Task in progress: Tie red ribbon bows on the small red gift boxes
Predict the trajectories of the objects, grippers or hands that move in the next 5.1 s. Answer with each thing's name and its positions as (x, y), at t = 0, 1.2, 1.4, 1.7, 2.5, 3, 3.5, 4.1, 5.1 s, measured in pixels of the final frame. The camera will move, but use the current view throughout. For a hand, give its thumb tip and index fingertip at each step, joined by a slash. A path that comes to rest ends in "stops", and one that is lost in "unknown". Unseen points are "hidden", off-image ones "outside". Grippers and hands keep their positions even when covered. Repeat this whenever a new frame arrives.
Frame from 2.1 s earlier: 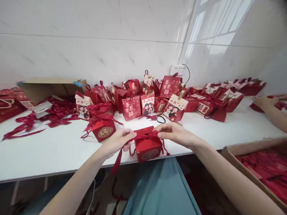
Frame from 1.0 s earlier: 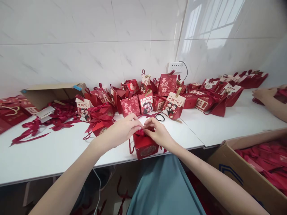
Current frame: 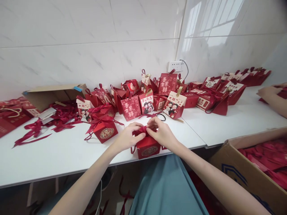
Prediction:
small red gift box with ribbon: (148, 145) (150, 146) (150, 146) (150, 146) (151, 145) (150, 145) (150, 145) (149, 146) (203, 104)
left hand: (145, 133)/(146, 135) (146, 127)/(148, 135) (145, 128)/(147, 137) (142, 127)/(144, 134) (142, 133)/(140, 136) (139, 136)/(138, 140) (137, 135)/(136, 142) (138, 135)/(137, 142) (160, 124)/(159, 129)
right hand: (148, 129)/(149, 125) (150, 133)/(148, 135) (150, 134)/(149, 138) (154, 133)/(152, 135) (152, 133)/(161, 139) (152, 133)/(158, 137) (156, 135)/(163, 141) (160, 138)/(164, 137) (200, 99)/(212, 83)

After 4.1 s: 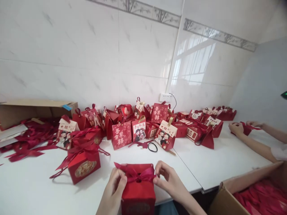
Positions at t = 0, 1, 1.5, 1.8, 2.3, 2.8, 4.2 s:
small red gift box with ribbon: (138, 190) (195, 138) (162, 95) (150, 95) (148, 104) stops
small red gift box with ribbon: (84, 164) (84, 164) (84, 164) (84, 164) (84, 164) (84, 164) (149, 166)
left hand: (127, 174)/(125, 185) (154, 158)/(152, 164) unknown
right hand: (153, 181)/(158, 178) (192, 135)/(200, 121) (158, 95)/(168, 89) (146, 96)/(154, 91) (148, 120)/(151, 125) (158, 175)/(163, 189) (197, 156)/(203, 168)

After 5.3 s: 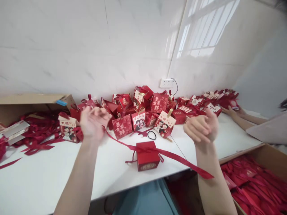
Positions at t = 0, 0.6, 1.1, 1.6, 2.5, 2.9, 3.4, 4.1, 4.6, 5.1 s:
small red gift box with ribbon: (147, 155) (144, 158) (139, 151) (138, 150) (133, 144) (135, 142) (135, 142) stops
left hand: (100, 107)/(102, 118) (142, 148)/(143, 151) (138, 145)/(138, 146) (137, 142)/(137, 141) (129, 138)/(129, 138) (134, 137)/(131, 137) (130, 132)/(130, 133) (131, 132)/(134, 133) (136, 133)/(132, 135) (137, 128)/(134, 127)
right hand: (197, 109)/(197, 133) (148, 152)/(147, 155) (143, 143)/(142, 145) (141, 142)/(141, 143) unknown

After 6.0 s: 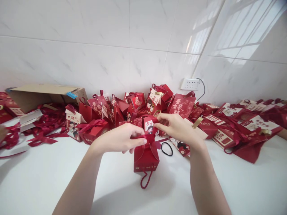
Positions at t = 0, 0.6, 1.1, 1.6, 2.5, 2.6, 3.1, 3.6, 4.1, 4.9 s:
small red gift box with ribbon: (146, 157) (147, 156) (148, 156) (147, 153) (144, 155) (142, 153) (143, 161) (146, 163) (147, 160) (146, 159)
left hand: (147, 141)/(138, 148) (143, 123)/(142, 126) (137, 110)/(138, 112) (135, 106)/(136, 108) (131, 106)/(131, 108) (131, 106)/(131, 107) (132, 106)/(133, 108) (143, 111)/(142, 114) (148, 115)/(150, 115) (150, 115)/(147, 128)
right hand: (157, 124)/(158, 128) (154, 121)/(155, 125) (154, 141)/(157, 142) (147, 159)/(159, 155) (142, 172)/(139, 174) (142, 172)/(138, 175) (148, 129)/(150, 132) (154, 115)/(155, 118) (151, 118)/(154, 115) (149, 122)/(154, 106)

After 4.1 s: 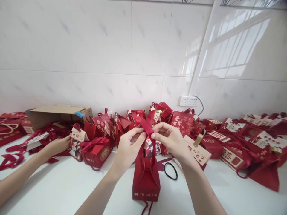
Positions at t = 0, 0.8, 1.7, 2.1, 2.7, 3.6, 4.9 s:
left hand: (147, 133)/(149, 133) (148, 133)/(146, 146) (144, 129)/(145, 135) (145, 131)/(148, 138) (148, 137)/(151, 141) (146, 136)/(150, 141) (155, 141)/(161, 139)
right hand: (149, 136)/(153, 133) (147, 139)/(152, 124) (153, 159)/(149, 161) (147, 151)/(148, 140) (153, 144)/(149, 139) (156, 130)/(159, 122) (163, 127)/(167, 131)

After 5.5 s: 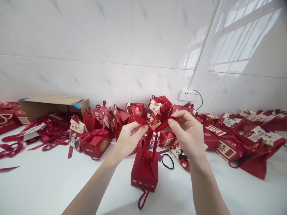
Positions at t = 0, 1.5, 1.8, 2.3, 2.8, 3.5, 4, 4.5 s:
left hand: (149, 125)/(152, 125) (115, 141)/(109, 144) (114, 143)/(108, 146) (113, 145)/(107, 147) (112, 145)/(107, 148) (112, 145)/(107, 149) (128, 146)/(123, 148) (140, 163)/(132, 164)
right hand: (168, 120)/(172, 120) (205, 155)/(211, 162) (208, 156)/(215, 164) (211, 156)/(216, 164) (212, 156)/(224, 167) (214, 158)/(222, 167) (194, 160)/(198, 157) (157, 165)/(164, 164)

